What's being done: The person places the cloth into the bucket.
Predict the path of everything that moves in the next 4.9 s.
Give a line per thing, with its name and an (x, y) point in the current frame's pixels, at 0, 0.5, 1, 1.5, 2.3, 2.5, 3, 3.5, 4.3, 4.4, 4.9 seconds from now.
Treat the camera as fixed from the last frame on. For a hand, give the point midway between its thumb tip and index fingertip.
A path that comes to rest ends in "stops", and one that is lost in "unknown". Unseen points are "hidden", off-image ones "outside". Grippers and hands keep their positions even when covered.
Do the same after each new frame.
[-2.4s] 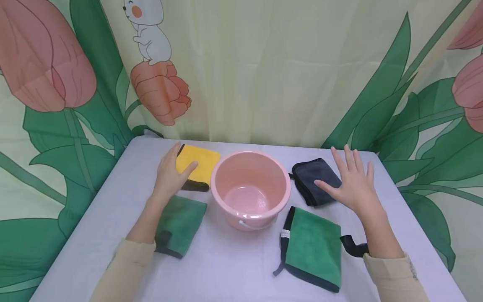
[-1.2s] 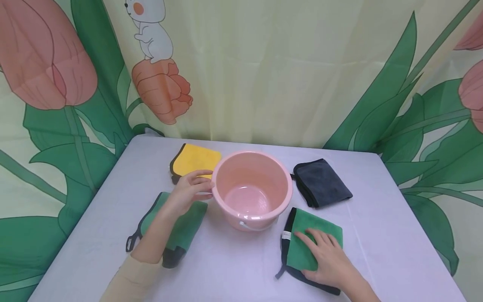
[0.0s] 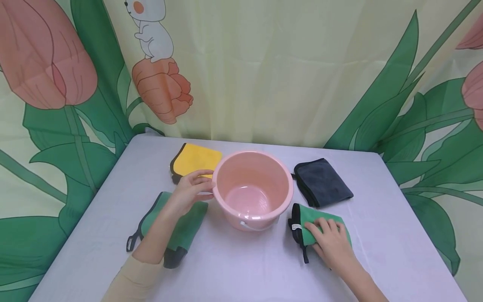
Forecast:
green cloth with black trim: (318, 232) (334, 189) (308, 166) (278, 165) (254, 173) (253, 174) (251, 182) (250, 185) (252, 191) stops
right hand: (312, 235) (328, 200) (305, 175) (271, 172) (243, 186) (242, 190) (242, 198) (242, 202) (254, 172) (264, 165) (309, 156)

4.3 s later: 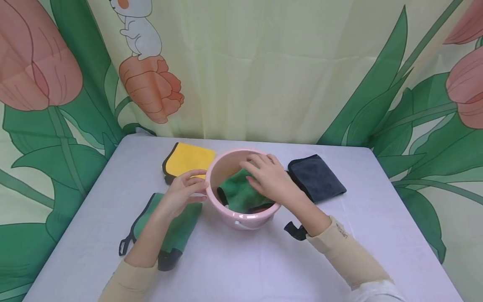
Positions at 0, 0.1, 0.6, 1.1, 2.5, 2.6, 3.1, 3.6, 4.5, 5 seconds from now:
dark gray cloth: (315, 178) (315, 178) (315, 178) (315, 178) (317, 176) (318, 176) (320, 174) (322, 161) (296, 148) (269, 156)
right hand: (247, 171) (257, 163) (302, 153) (307, 171) (310, 180) (310, 180) (315, 174) (319, 164) (297, 156) (267, 169)

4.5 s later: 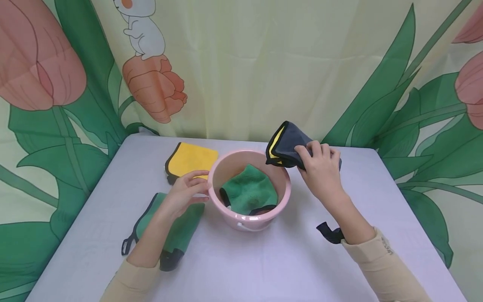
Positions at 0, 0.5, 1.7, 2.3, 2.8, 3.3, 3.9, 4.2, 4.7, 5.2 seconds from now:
dark gray cloth: (300, 149) (272, 158) (250, 175) (247, 178) (246, 181) (246, 184) stops
right hand: (300, 158) (270, 170) (245, 191) (242, 196) (242, 200) (243, 205) (248, 191) (269, 162) (291, 167) (288, 178)

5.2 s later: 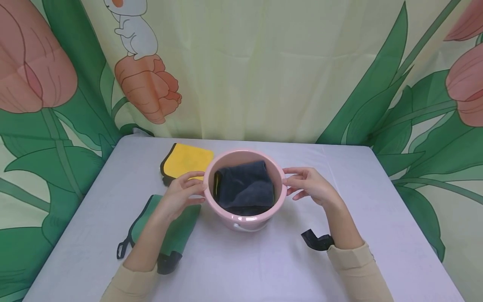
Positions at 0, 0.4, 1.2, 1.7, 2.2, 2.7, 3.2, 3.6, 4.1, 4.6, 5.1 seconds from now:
green cloth with black trim: (168, 228) (168, 228) (168, 228) (168, 228) (168, 228) (167, 226) (166, 224) (165, 222) (160, 219) (154, 189) (187, 173)
left hand: (208, 180) (207, 179) (189, 218) (174, 234) (166, 235) (168, 233) (174, 231) (174, 230) (169, 225) (161, 197) (190, 173)

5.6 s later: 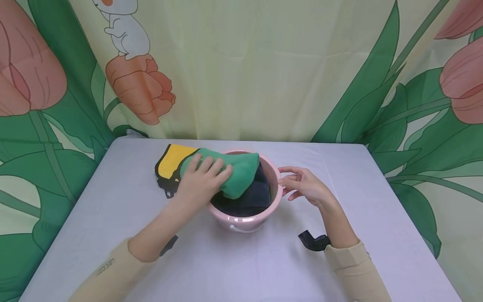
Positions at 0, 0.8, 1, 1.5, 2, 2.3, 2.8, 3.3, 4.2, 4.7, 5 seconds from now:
green cloth with black trim: (220, 174) (243, 182) (244, 185) (242, 187) stops
left hand: (225, 172) (251, 194) (252, 198) (252, 204) (250, 202) (247, 177) (208, 144) (195, 165) (189, 179) stops

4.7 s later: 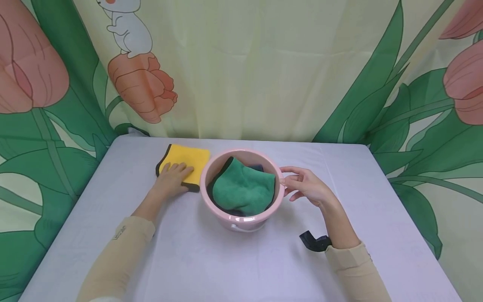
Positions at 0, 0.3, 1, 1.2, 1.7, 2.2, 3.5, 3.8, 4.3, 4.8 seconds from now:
yellow cloth with black trim: (183, 167) (182, 168) (181, 169) (181, 167) (180, 167) (175, 161) (221, 161) (232, 169) (240, 176) (240, 179)
left hand: (192, 179) (192, 180) (191, 184) (191, 180) (190, 176) (183, 162) (229, 164) (242, 179) (253, 196) (255, 203)

